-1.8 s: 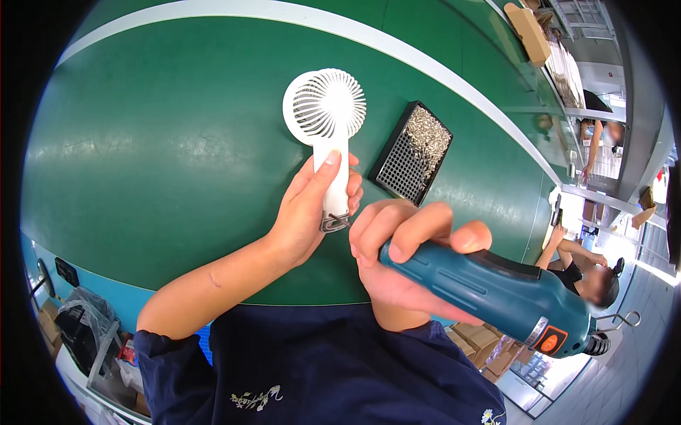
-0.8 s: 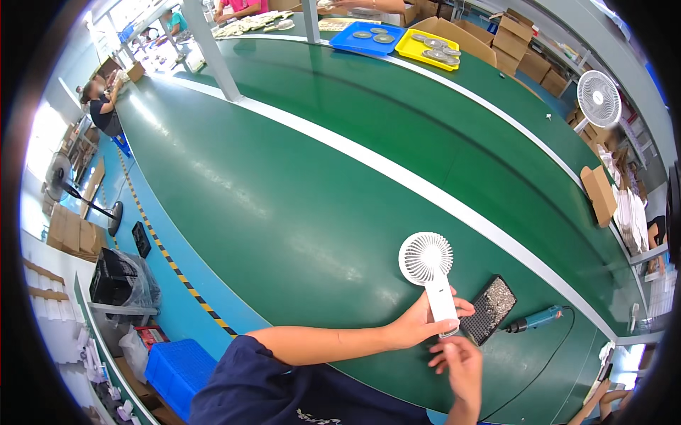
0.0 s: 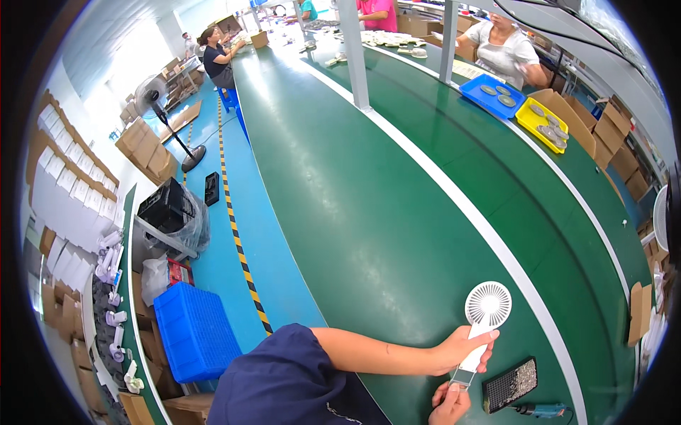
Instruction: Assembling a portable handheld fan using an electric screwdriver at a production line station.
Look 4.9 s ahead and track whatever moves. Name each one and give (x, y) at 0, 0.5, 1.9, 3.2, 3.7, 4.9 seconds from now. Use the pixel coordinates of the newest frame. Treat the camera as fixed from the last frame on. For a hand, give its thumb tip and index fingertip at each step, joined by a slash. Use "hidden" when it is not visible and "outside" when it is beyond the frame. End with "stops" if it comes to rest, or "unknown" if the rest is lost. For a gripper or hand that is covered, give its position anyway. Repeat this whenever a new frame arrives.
left hand: (496, 330)/(488, 345) (476, 345)/(478, 346) (478, 382)/(483, 386) (328, 160)/(317, 156) (314, 163)/(304, 156) (333, 242)/(336, 219)

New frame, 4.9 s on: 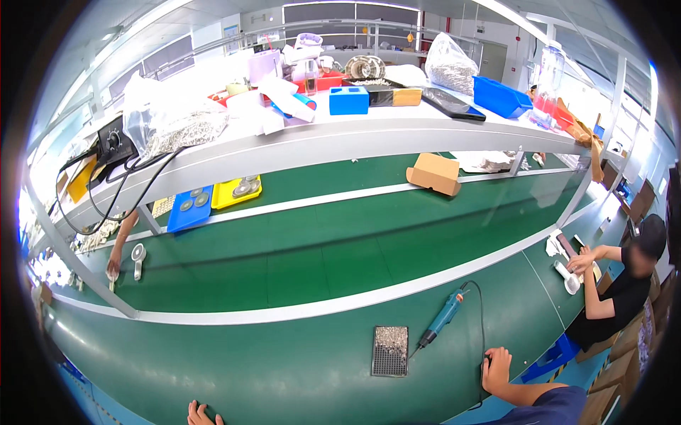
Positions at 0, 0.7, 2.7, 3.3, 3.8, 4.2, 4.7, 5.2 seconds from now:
white handheld fan: (138, 259) (138, 259) (138, 259) (170, 282) (299, 360) (349, 356) (343, 357) (336, 358)
teal electric screwdriver: (442, 319) (442, 319) (442, 319) (442, 319) (472, 316) (460, 323) (441, 329) (445, 326)
left hand: (218, 417)/(201, 405) (219, 416)/(202, 403) (169, 278)/(162, 275) (169, 288)/(177, 287) (312, 375)/(314, 365) (349, 361)/(359, 364) (365, 367)/(363, 365) (367, 367)/(363, 361)
right hand: (486, 361)/(489, 355) (486, 362)/(489, 355) (599, 342)/(599, 339) (444, 325)/(444, 335) (458, 325)/(462, 319) (451, 333)/(449, 305) (461, 339)/(430, 311) (468, 336)/(438, 306)

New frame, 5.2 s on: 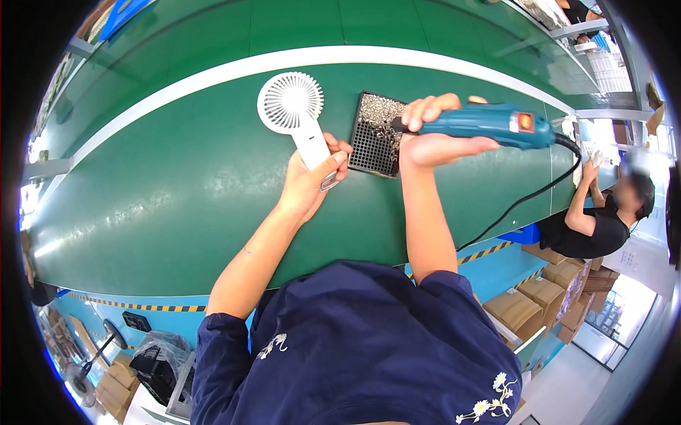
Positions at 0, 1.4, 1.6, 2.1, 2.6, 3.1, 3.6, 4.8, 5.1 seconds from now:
teal electric screwdriver: (477, 124) (466, 134) (465, 135) (438, 175) (414, 165) (470, 127) (463, 119) (464, 135) (478, 145)
left hand: (343, 154)/(338, 143) (365, 169)/(359, 158) (318, 137)/(334, 140) (296, 128)/(320, 145) (295, 129)/(320, 143) (299, 131)/(320, 139) (313, 139)/(322, 143) (363, 152)/(350, 136) (373, 161)/(362, 147)
right hand: (504, 155)/(470, 93) (505, 148)/(463, 106) (500, 166)/(457, 103) (454, 225)/(413, 127) (426, 212)/(378, 121) (490, 162)/(456, 96) (481, 147)/(452, 94) (498, 148)/(459, 99) (509, 153)/(472, 109)

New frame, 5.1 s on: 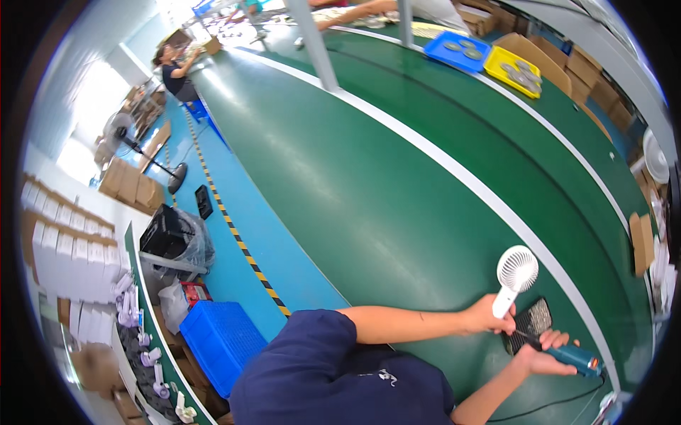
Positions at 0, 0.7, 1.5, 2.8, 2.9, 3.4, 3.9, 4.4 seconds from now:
white handheld fan: (511, 285) (499, 269) stops
teal electric screwdriver: (566, 356) (548, 355) (547, 346) (548, 352) (548, 351) (519, 329) (518, 338) (513, 328)
left hand: (511, 326)/(511, 313) (498, 275)/(502, 290) (495, 271)/(503, 288) (500, 275)/(500, 293) (500, 274)/(500, 293) (511, 287)/(516, 292) (514, 273)/(507, 285) (511, 273)/(504, 289)
right hand: (576, 370)/(578, 334) (541, 384)/(561, 328) (536, 376)/(555, 315) (537, 380)/(554, 321) (537, 381)/(555, 321) (494, 325)/(493, 322) (491, 331)/(491, 328) (496, 320)/(493, 318)

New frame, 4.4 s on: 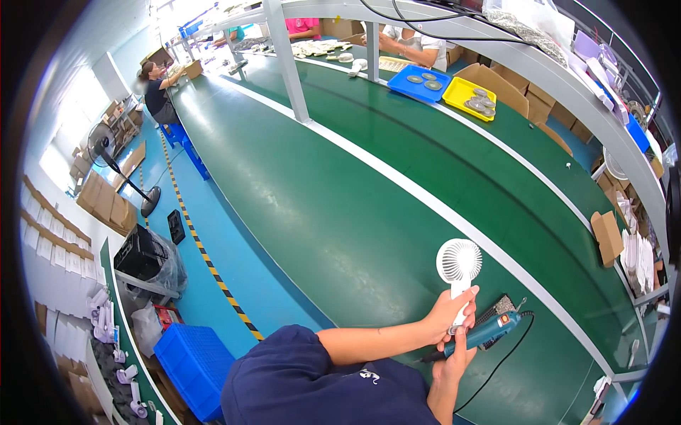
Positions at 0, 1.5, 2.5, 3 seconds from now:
white handheld fan: (460, 280) (459, 272) (473, 290) (568, 393)
teal electric screwdriver: (481, 334) (477, 332) (488, 355) (549, 413)
left hand: (473, 283)/(467, 298) (459, 284)/(472, 302) (475, 317)/(484, 313) (423, 296)/(434, 300)
right hand: (463, 327)/(461, 326) (459, 328)/(454, 320) (469, 344)/(467, 340) (556, 400)/(554, 399)

